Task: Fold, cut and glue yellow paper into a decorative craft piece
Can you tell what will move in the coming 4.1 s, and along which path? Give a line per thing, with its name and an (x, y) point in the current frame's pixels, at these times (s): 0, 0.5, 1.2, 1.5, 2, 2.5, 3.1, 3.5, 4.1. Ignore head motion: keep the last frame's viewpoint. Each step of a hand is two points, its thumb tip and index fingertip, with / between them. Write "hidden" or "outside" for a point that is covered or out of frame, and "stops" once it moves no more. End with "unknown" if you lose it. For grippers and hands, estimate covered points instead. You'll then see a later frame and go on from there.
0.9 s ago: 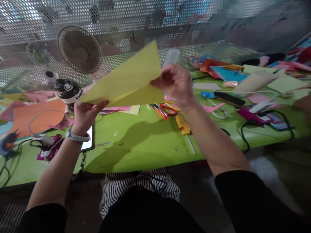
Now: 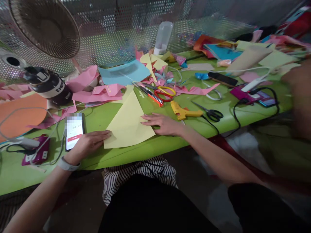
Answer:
yellow paper sheet folded into a triangle: (129, 123) (127, 114) (127, 113) (128, 112) (128, 112) (128, 113) (127, 115) (126, 115) (126, 112)
left hand: (104, 140)/(112, 136) (106, 127)/(101, 132) (134, 143)/(132, 122) (133, 142)/(131, 122) (132, 142)/(130, 121) (133, 142)/(129, 121) (135, 145)/(129, 125) (133, 146)/(124, 125) (127, 148)/(115, 123)
right hand: (152, 130)/(140, 124) (142, 116)/(146, 121) (142, 111)/(142, 108) (131, 140)/(128, 122) (130, 145)/(127, 124) stops

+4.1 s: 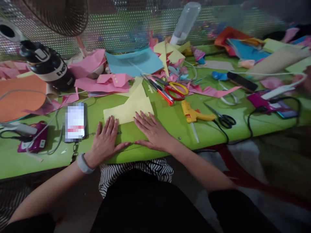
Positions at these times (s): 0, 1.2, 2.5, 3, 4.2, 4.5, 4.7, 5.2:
left hand: (129, 145)/(119, 117) (127, 144)/(122, 120) (134, 141)/(122, 114) (137, 146)/(130, 120) (136, 147)/(129, 119) (135, 146)/(129, 118) (136, 147)/(129, 119) (141, 121)/(129, 124)

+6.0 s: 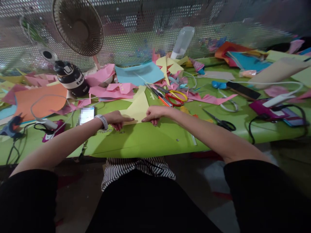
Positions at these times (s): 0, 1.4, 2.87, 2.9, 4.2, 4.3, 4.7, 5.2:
yellow paper sheet folded into a triangle: (137, 109) (133, 107) (132, 106) (132, 106) (130, 106) (130, 106) (130, 108) (130, 109)
orange utility knife: (164, 101) (164, 101) (152, 107) (152, 107) (156, 116) (156, 117) (156, 121) (153, 125)
left hand: (134, 123)/(122, 128) (129, 112)/(127, 109) (134, 120)/(134, 110) (134, 120)/(134, 110) (134, 121)/(136, 112) (134, 121)/(136, 112) (135, 121)/(136, 112) (136, 124)/(137, 113)
right hand: (140, 124)/(150, 121) (139, 120)/(147, 118) (156, 103)/(163, 108) (156, 103)/(163, 108) (156, 117)/(154, 111) (157, 118)/(155, 112) (157, 120)/(155, 114) (155, 122)/(154, 116)

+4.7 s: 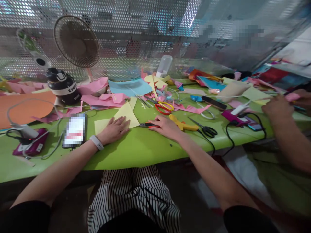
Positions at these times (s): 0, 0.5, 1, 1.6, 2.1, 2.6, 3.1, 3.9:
yellow paper sheet folded into a triangle: (124, 116) (124, 117) (124, 118) (127, 118) (128, 118) (128, 118) (131, 117) (130, 117)
orange utility knife: (150, 126) (149, 127) (147, 127) (150, 126) (148, 128) (144, 128) (147, 126) (142, 127)
left hand: (128, 129)/(129, 121) (130, 132)/(130, 122) (132, 134)/(131, 121) (122, 127)/(125, 118) unknown
right hand: (150, 128)/(148, 122) (149, 129)/(147, 125) (146, 130)/(144, 126) (149, 129)/(147, 125) (146, 130)/(146, 127) (143, 131)/(142, 127) (147, 128)/(145, 125) (143, 130)/(140, 126)

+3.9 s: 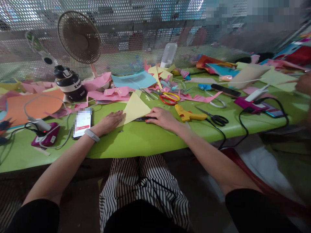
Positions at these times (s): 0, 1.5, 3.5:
yellow paper sheet folded into a triangle: (134, 109) (135, 109) (132, 116)
orange utility knife: (147, 118) (139, 124) (156, 102)
left hand: (121, 120)/(125, 114) (122, 121)/(126, 115) (127, 114)/(121, 109)
right hand: (147, 121)/(144, 118) (139, 126)/(137, 122) (152, 78)/(155, 79)

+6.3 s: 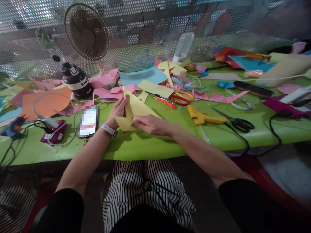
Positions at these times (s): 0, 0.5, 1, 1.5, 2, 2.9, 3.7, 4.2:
yellow paper sheet folded into a triangle: (134, 110) (133, 107) (133, 114) (131, 119) (132, 102) (132, 105) (123, 97) (130, 98)
left hand: (128, 95)/(129, 95) (128, 95)/(130, 96) (119, 94)/(124, 94) (121, 93)/(124, 95) (123, 93)/(127, 92) (130, 98)/(133, 98) (114, 88)/(116, 88) (118, 89)/(119, 88)
right hand: (132, 125)/(133, 129) (135, 117)/(136, 117) (143, 124)/(129, 124) (143, 124)/(129, 127) (137, 106)/(151, 113) (136, 107)/(145, 113) (153, 85)/(149, 95) (143, 95)/(143, 95)

